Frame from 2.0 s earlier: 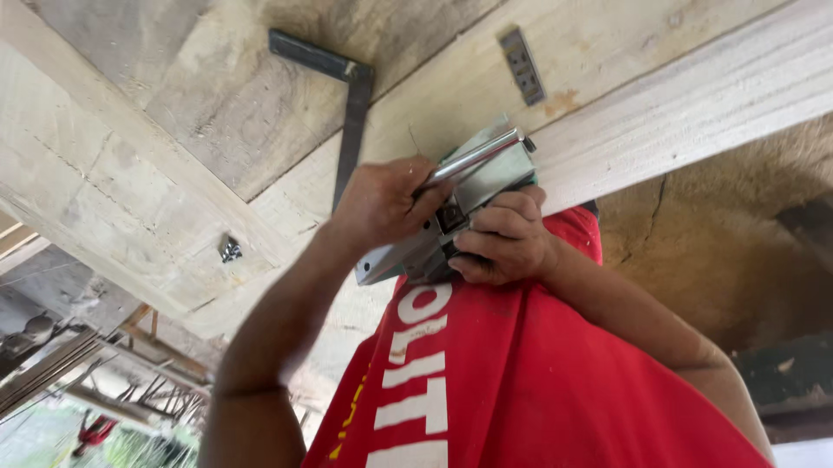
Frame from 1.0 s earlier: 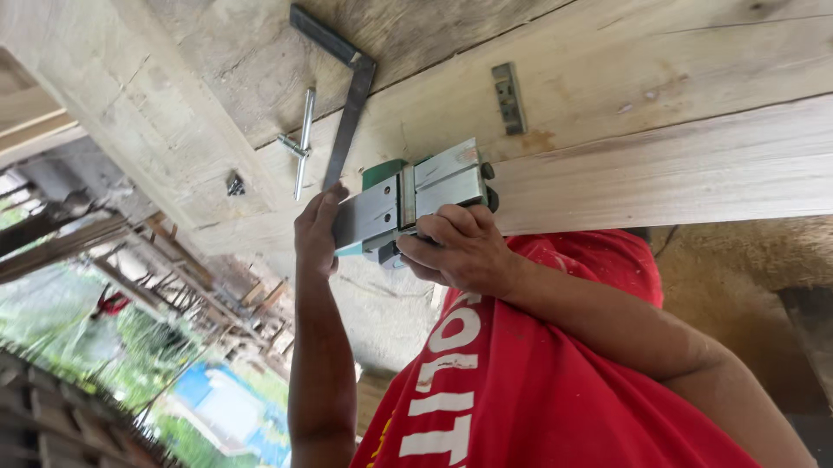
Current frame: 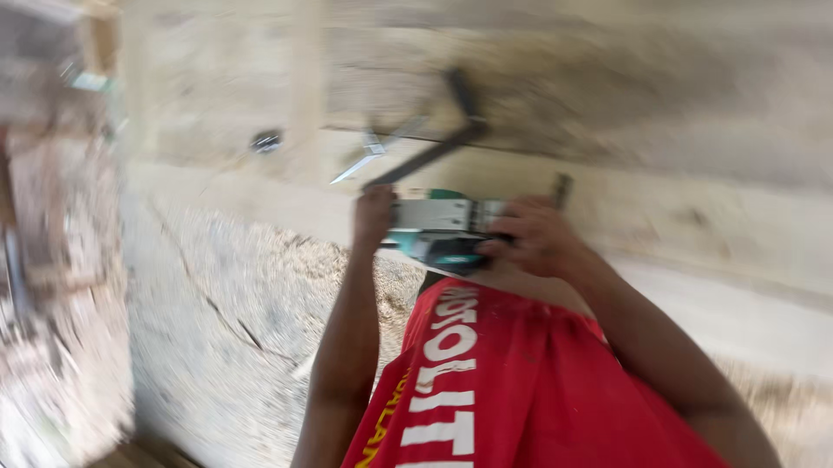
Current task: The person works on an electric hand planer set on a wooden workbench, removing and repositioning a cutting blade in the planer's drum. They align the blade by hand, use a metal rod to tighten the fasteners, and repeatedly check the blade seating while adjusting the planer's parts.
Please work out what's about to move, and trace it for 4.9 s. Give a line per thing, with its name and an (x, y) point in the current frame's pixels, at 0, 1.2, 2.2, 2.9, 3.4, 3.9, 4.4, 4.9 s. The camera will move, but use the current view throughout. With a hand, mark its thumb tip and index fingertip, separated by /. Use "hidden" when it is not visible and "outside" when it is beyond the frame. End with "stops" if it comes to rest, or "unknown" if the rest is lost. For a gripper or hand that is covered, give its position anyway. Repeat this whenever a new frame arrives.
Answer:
flat dark planer blade: (561, 190) (562, 189) (668, 233) (603, 247) (592, 261) (598, 255) (589, 251) hidden
blade clamp plate with three bolts: (265, 142) (275, 142) (394, 192) (585, 268) (578, 256) (582, 255) (574, 253) (489, 202)
left hand: (392, 179)/(397, 184) (274, 150)/(268, 146) (371, 220)/(391, 166) (572, 312)/(610, 238) (568, 305)/(607, 219) (571, 309)/(609, 223) (567, 308)/(599, 214) (483, 233)/(484, 166)
right hand: (487, 246)/(492, 229) (579, 178)/(581, 175) (665, 238)/(679, 242) (604, 265)/(613, 260) (587, 267)/(589, 258) (592, 269)/(599, 262) (578, 268)/(587, 260) (519, 234)/(524, 219)

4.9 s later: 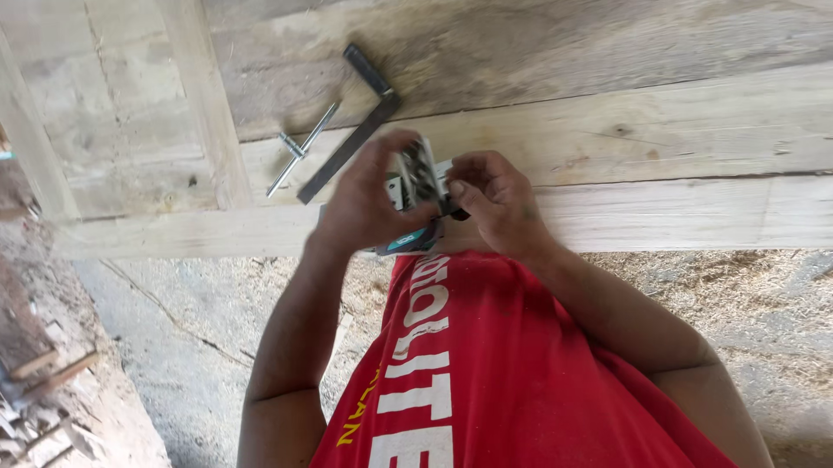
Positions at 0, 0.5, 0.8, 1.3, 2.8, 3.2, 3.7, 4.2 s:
green and silver electric hand planer: (410, 231) (403, 211) (408, 208) (419, 210) (430, 207) stops
blade clamp plate with three bolts: (418, 175) (357, 185) (368, 184) (381, 188) (422, 209) stops
left hand: (423, 207)/(402, 141) (372, 208)/(350, 161) (379, 212)/(362, 165) (390, 215)/(380, 165) (425, 233)/(429, 195) (424, 232)/(431, 197) (423, 231)/(425, 188) (426, 226)/(431, 186)
right hand: (457, 198)/(459, 182) (453, 243)/(435, 232) (453, 246)/(441, 229) (452, 252)/(434, 241) (441, 257)/(436, 224) (441, 256)/(437, 226) (444, 256)/(435, 237) (443, 258)/(439, 241)

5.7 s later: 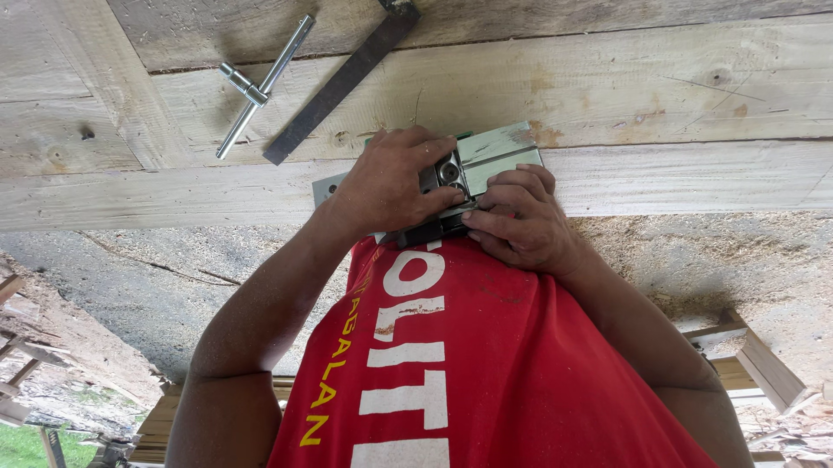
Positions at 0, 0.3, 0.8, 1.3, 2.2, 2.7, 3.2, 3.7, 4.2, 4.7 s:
green and silver electric hand planer: (466, 179) (468, 177) (469, 171) (435, 193) stops
left hand: (457, 200)/(450, 140) (455, 201)/(450, 133) (455, 197)/(451, 137) (453, 149)/(450, 142) (464, 153)/(460, 139) (463, 151)/(462, 139) (459, 153)/(459, 147) (460, 152)/(455, 153) (458, 157)/(456, 152) (439, 168)/(453, 145)
right hand: (473, 235)/(469, 222) (473, 234)/(470, 222) (468, 225)/(470, 198) (459, 199)/(470, 191) (461, 196)/(470, 184) (462, 199)/(468, 179) (461, 196)/(469, 184) (459, 195)/(468, 184) (466, 195)/(469, 183) (476, 235)/(529, 198)

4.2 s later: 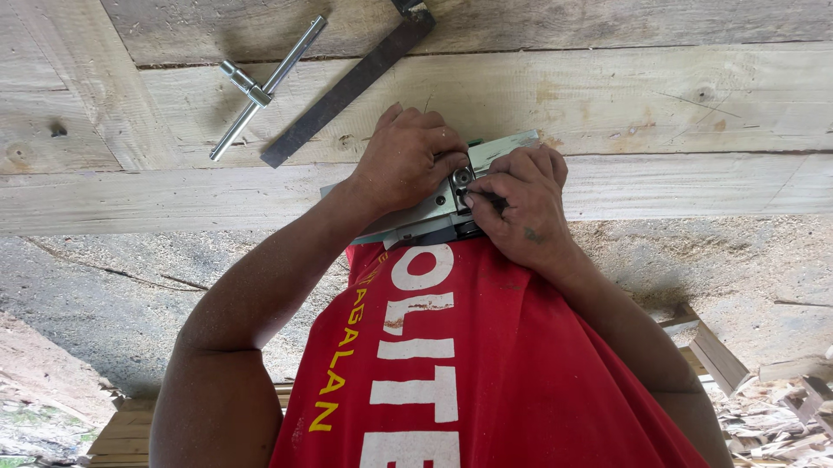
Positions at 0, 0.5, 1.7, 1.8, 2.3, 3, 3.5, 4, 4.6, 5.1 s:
green and silver electric hand planer: (440, 199) (441, 197) (513, 186) (515, 186) (522, 184) (517, 186) (531, 160) stops
blade clamp plate with three bolts: (462, 177) (458, 177) (516, 173) (520, 173) (528, 170) (523, 172) (534, 177) (539, 176) (538, 181) (537, 185)
left hand: (462, 163)/(459, 158) (443, 174)/(455, 150) (485, 171)/(487, 155) (488, 174)/(490, 158) (499, 176)/(503, 155) (501, 178)/(500, 151) (531, 192)/(526, 175) (527, 200)/(535, 179) (536, 204)/(539, 171) (535, 203)/(538, 176)
right hand: (471, 201)/(474, 189) (478, 240)/(524, 203) (538, 190)/(548, 177) (544, 189)/(551, 179) (544, 188)/(556, 178) (539, 193)/(552, 182) (561, 186)/(585, 160) (563, 187)/(583, 153) (565, 185)/(582, 153) (568, 179)/(583, 152)

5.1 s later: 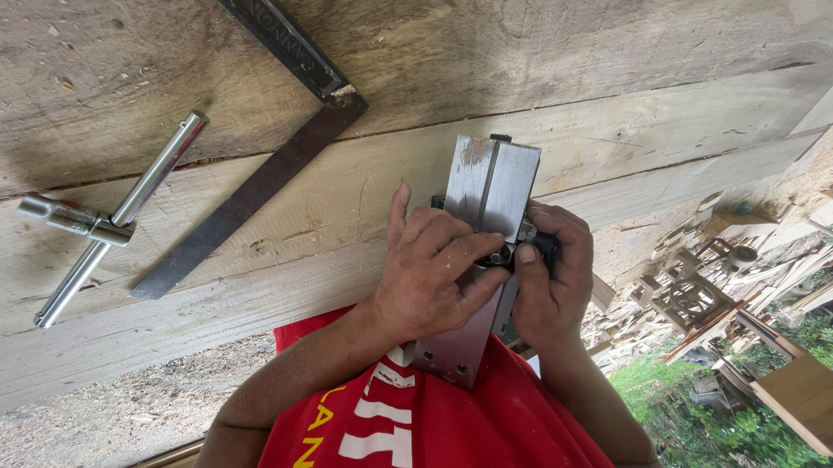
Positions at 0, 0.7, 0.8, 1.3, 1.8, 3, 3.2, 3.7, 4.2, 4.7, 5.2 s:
green and silver electric hand planer: (489, 225) (487, 229) (488, 229) (487, 227) (490, 225) (468, 255) (467, 258) (465, 244) (448, 255) stops
chrome sliding T-handle rod: (120, 220) (120, 220) (120, 220) (120, 220) (120, 220) (120, 220) (120, 220) (130, 204) (306, 325) outside (43, 178)
small chrome socket: (53, 213) (53, 213) (53, 213) (53, 213) (53, 213) (53, 213) (53, 213) (38, 207) (328, 417) (421, 362) (447, 306)
blade clamp plate with three bolts: (497, 255) (502, 248) hidden hidden hidden (472, 236) (470, 237) (474, 219) (452, 235) stops
left hand: (497, 273)/(498, 248) (497, 271)/(502, 249) (495, 272)/(509, 250) (501, 263)/(503, 246) (496, 268)/(506, 242) (452, 244)/(442, 224) (452, 253)/(452, 228) (212, 204)/(173, 168) (282, 315)/(290, 289) (61, 159)/outside (433, 268)/(426, 239)
right hand: (529, 247)/(540, 218) (537, 250)/(538, 220) (538, 248)/(539, 219) (540, 243)/(541, 215) (538, 243)/(540, 216) (494, 259)/(491, 238) (489, 258)/(497, 244) (472, 241)/(486, 201) (309, 396)/(302, 330) (399, 330)/(407, 298) (468, 271)/(489, 241)

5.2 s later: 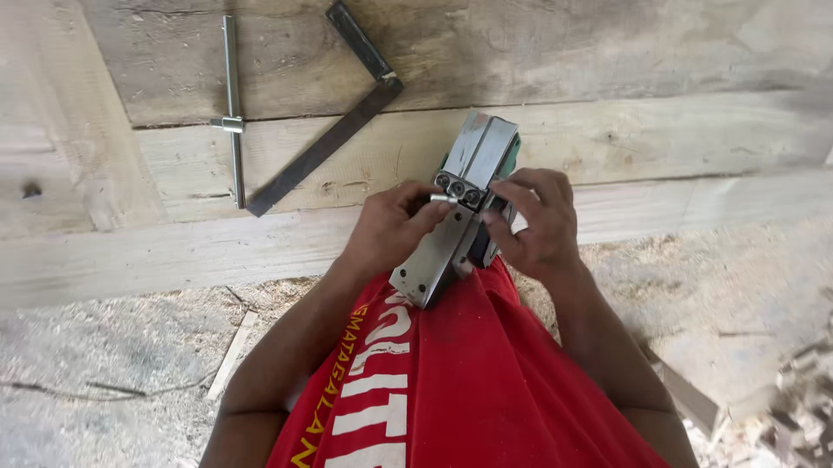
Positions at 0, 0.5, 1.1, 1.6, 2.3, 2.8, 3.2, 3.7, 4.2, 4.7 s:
green and silver electric hand planer: (458, 211) (457, 201) (456, 204) (458, 193) (459, 199) (468, 215) (462, 213) (452, 218) (447, 218) (440, 215)
small chrome socket: (442, 199) (465, 200) (449, 220) (471, 214) (409, 244) (464, 280) (425, 195) hidden hidden hidden
blade clamp plate with three bolts: (458, 190) (447, 194) (439, 201) (444, 190) (463, 170) (470, 178) (466, 178) (456, 185) (446, 184) (443, 182)
left hand: (446, 212)/(445, 199) (453, 210)/(448, 193) (442, 214)/(441, 212) (460, 214)/(460, 193) (384, 257)/(392, 242) (429, 292)/(434, 267) (411, 218)/(399, 207) (462, 182)/(437, 187) (471, 171)/(463, 169) (459, 185)/(432, 174)
right hand: (477, 223)/(489, 189) (473, 234)/(472, 214) (477, 248)/(474, 233) (478, 225)/(481, 209) (507, 187)/(507, 145) (511, 179)/(491, 164) (513, 183)/(494, 150) (503, 188)/(491, 155) (495, 187)/(487, 154) (489, 183)/(484, 152)

